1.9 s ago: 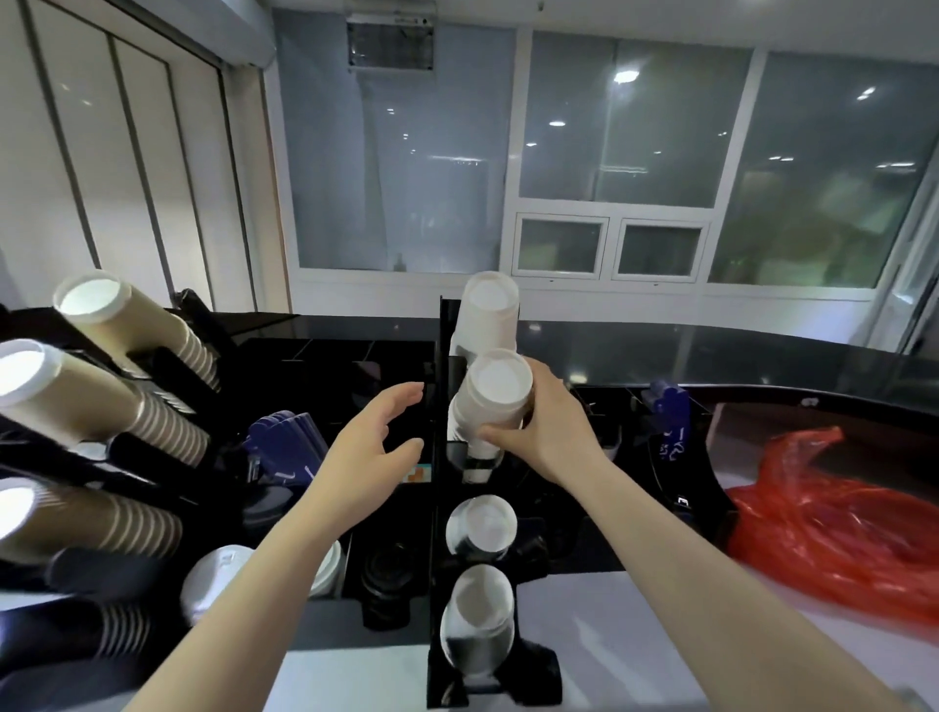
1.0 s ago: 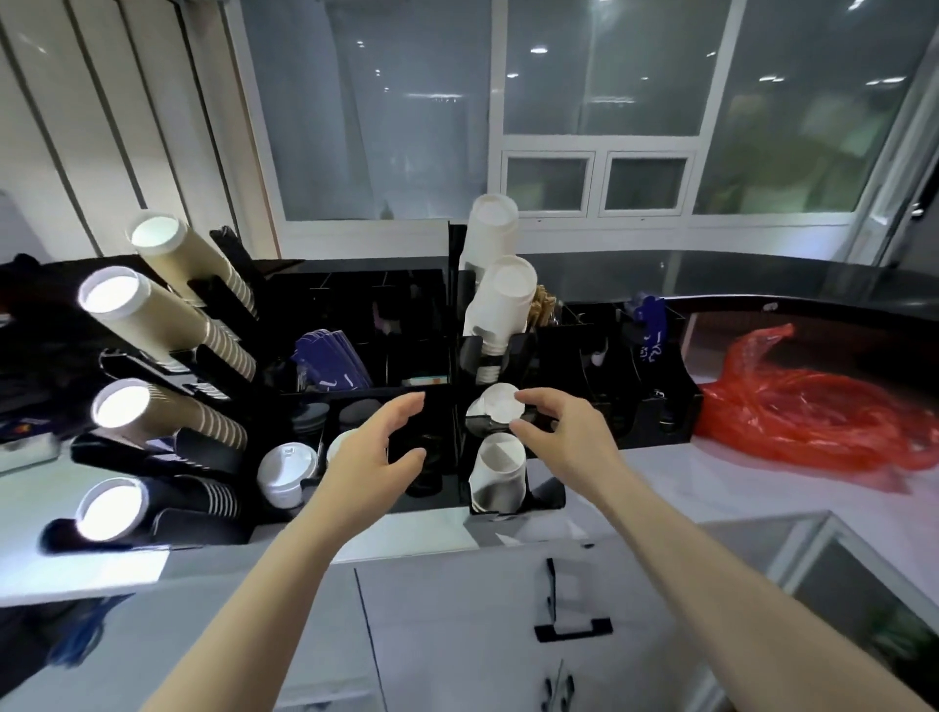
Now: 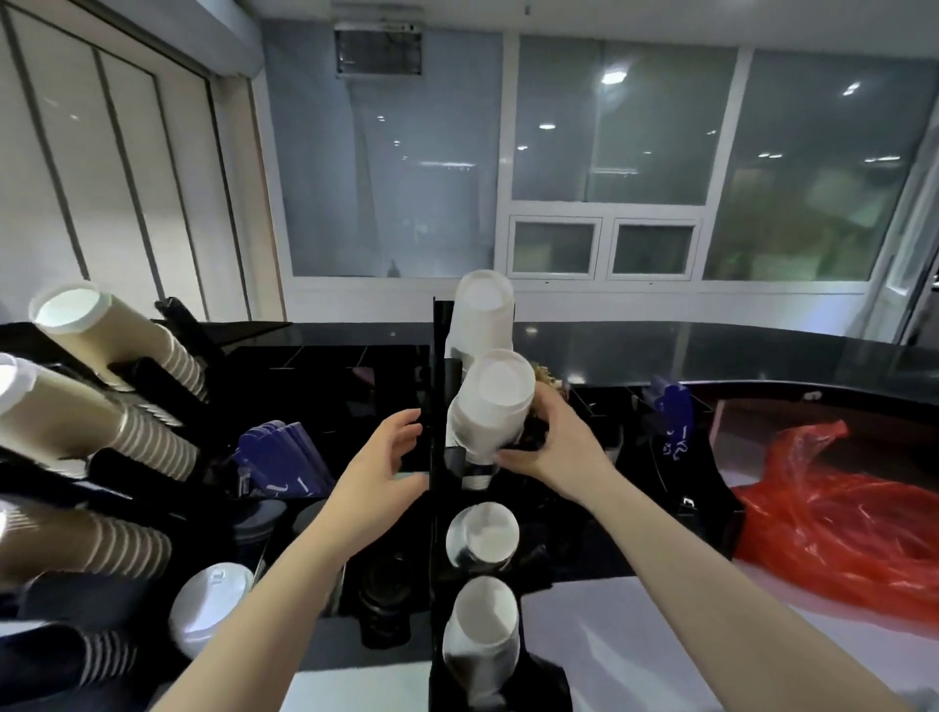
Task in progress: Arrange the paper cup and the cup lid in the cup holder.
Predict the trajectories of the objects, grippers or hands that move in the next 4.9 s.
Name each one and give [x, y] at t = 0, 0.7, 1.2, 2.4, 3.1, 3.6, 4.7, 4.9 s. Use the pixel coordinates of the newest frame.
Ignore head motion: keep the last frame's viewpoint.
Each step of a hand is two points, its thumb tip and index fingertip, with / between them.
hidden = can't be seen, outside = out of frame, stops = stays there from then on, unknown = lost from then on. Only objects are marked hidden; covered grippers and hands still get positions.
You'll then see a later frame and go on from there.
short stack of white paper cups: [494, 396] [480, 390] [481, 396] [520, 455] [479, 510] [480, 525] [488, 533] [488, 533]
left hand: [423, 479]/[422, 411] [449, 407]/[472, 390] [445, 404]/[468, 391] [492, 542]/[488, 435] [404, 504]/[423, 465] [398, 481]/[415, 445] [474, 374]/[462, 332] [472, 377]/[454, 328]
right hand: [488, 458]/[508, 383] [460, 439]/[488, 368] [453, 443]/[490, 362] [488, 523]/[500, 443] [476, 543]/[485, 464] [479, 521]/[492, 468] [465, 372]/[479, 341] [466, 372]/[478, 350]

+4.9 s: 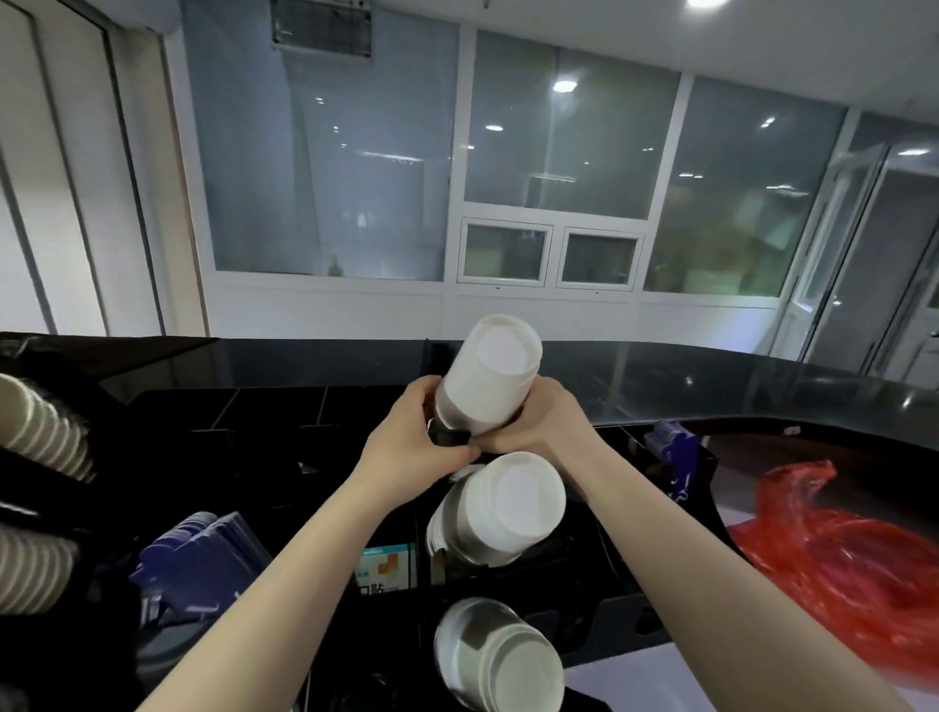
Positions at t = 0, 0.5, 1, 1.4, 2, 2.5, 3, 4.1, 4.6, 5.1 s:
short stack of white paper cups: [489, 373] [500, 373] [557, 336] [616, 460] [621, 692] [532, 674] [509, 665] [520, 674] stops
left hand: [481, 450]/[450, 378] [464, 445]/[454, 376] [467, 388]/[462, 336] [490, 516]/[483, 446] [368, 705]/[393, 649] outside outside/[343, 695] [486, 537]/[453, 490] [477, 536]/[466, 532] [445, 477]/[458, 523]
right hand: [472, 442]/[485, 410] [466, 443]/[486, 393] [517, 420]/[531, 343] [641, 514]/[673, 366] outside/[674, 592] outside/[562, 591] [531, 655]/[531, 591] [518, 563]/[505, 507] [512, 521]/[503, 492] [528, 498]/[510, 465]

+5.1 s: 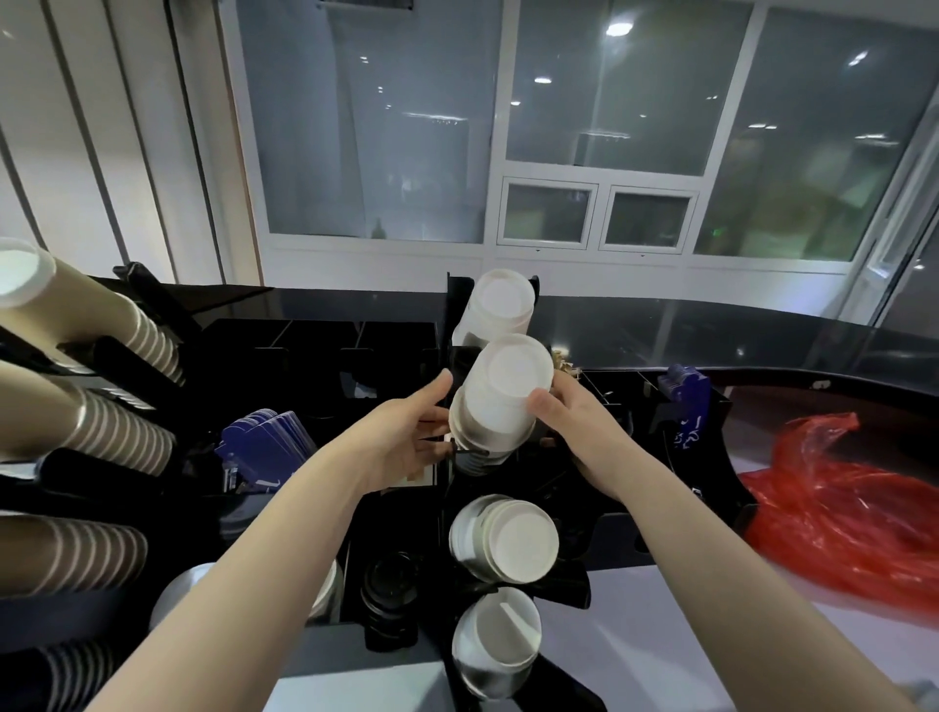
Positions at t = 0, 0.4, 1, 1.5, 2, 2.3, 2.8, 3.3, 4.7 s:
short stack of white paper cups: [502, 392] [505, 398] [505, 400] [526, 390] [558, 543] [563, 707] [513, 687] outside [485, 664]
left hand: [455, 381]/[470, 428] [465, 396]/[469, 424] [475, 383]/[468, 434] [468, 383]/[475, 386] [462, 511]/[471, 469] [407, 571]/[423, 540] [369, 615]/[389, 594] [436, 648]/[461, 621] [395, 647]/[415, 620]
right hand: [521, 394]/[514, 378] [518, 396]/[514, 383] [509, 402]/[511, 382] [511, 431]/[544, 349] [556, 569]/[613, 440] [559, 699]/[616, 582] [481, 695]/[555, 610] outside/[541, 611] [483, 678]/[511, 601]

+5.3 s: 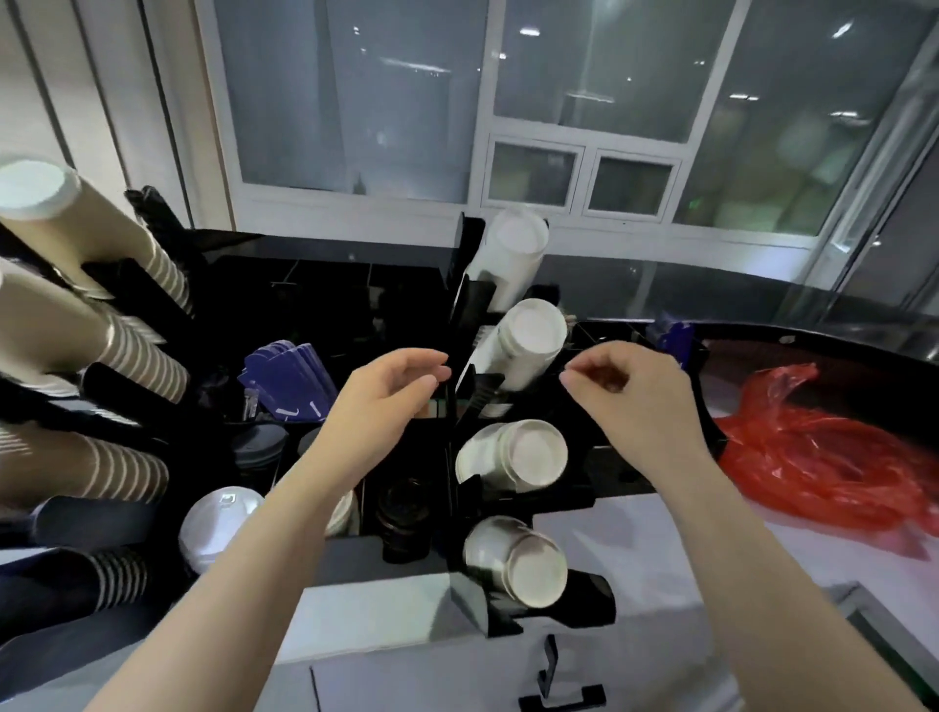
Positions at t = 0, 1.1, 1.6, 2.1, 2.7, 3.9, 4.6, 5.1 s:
short stack of white paper cups: [509, 252] [501, 253] [497, 246] [511, 243] [535, 211] [593, 559] [546, 555] [527, 565]
left hand: [429, 377]/[451, 357] [509, 278]/[485, 261] [500, 267]/[475, 248] [507, 260]/[474, 254] [520, 227]/[498, 184] [422, 530]/[429, 487] [386, 519]/[398, 488] [403, 500]/[416, 472]
right hand: [561, 377]/[563, 377] [494, 294]/[509, 240] [496, 297]/[507, 243] [498, 293]/[505, 276] [507, 253]/[524, 207] [585, 603]/[657, 536] [545, 599]/[569, 516] [529, 581]/[538, 528]

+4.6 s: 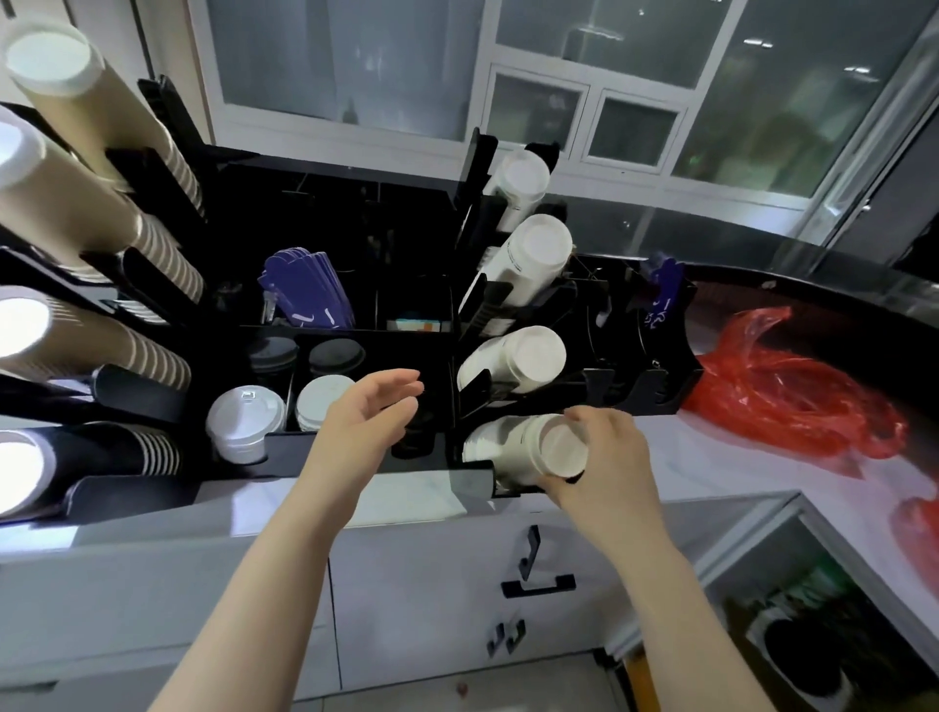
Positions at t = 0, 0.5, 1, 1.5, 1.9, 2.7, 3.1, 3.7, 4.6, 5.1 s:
short stack of white paper cups: [540, 449] [523, 457] [519, 451] [519, 451] [519, 451] [519, 451] [519, 451] hidden hidden hidden
short stack of white paper cups: [528, 258] [528, 258] [528, 258] [528, 258] [523, 267] [553, 249] [567, 277] [612, 432] [533, 448] [524, 451]
left hand: [408, 400]/[419, 373] [421, 386]/[434, 363] [429, 331]/[443, 310] [460, 270]/[470, 252] [498, 262]/[499, 286] [522, 224]/[536, 216] [536, 252]/[527, 224] [458, 385]/[473, 351] [415, 409]/[433, 383] [438, 368]/[458, 343]
right hand: [540, 476]/[565, 409] [528, 459]/[537, 418] [569, 320]/[581, 300] [570, 246]/[550, 245] [538, 267]/[529, 282] [584, 231]/[579, 212] [575, 303]/[595, 216] [616, 452]/[689, 374] [517, 468]/[556, 412] [567, 372]/[575, 344]

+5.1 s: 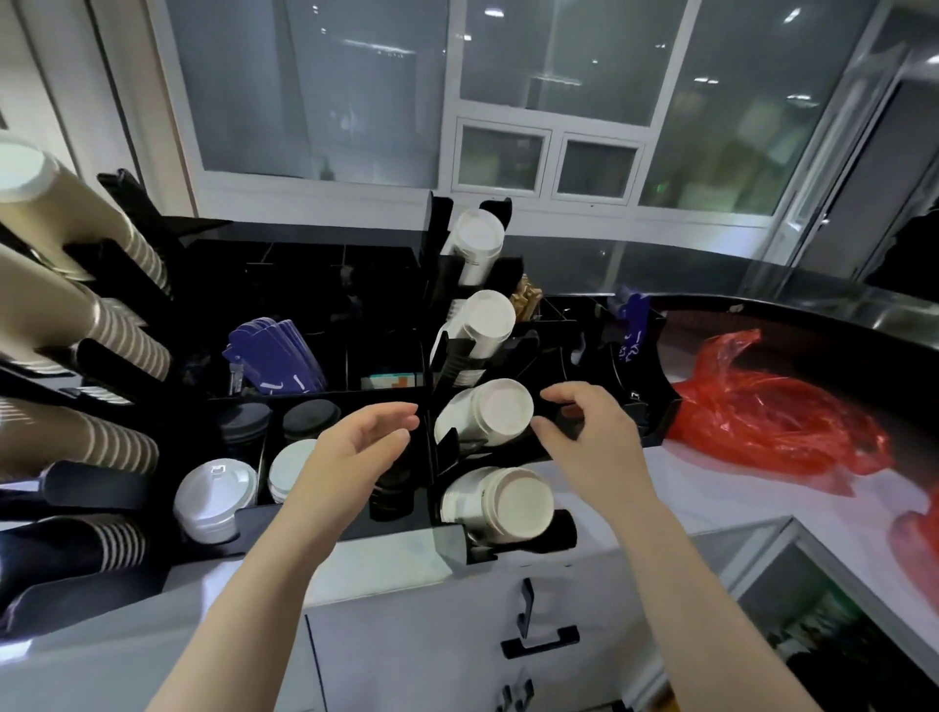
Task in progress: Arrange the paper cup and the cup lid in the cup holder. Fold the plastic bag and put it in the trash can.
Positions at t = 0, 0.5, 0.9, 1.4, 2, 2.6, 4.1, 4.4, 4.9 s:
red plastic bag: [920, 536] [920, 536] [920, 536] [920, 536] [920, 536] [920, 536] outside outside outside
left hand: [401, 433]/[419, 406] [422, 395]/[437, 363] [452, 325]/[452, 266] [576, 406]/[597, 332] outside outside outside outside outside
right hand: [533, 423]/[538, 396] [515, 391]/[516, 360] [512, 332]/[513, 294] [634, 403]/[627, 362] outside outside outside outside outside

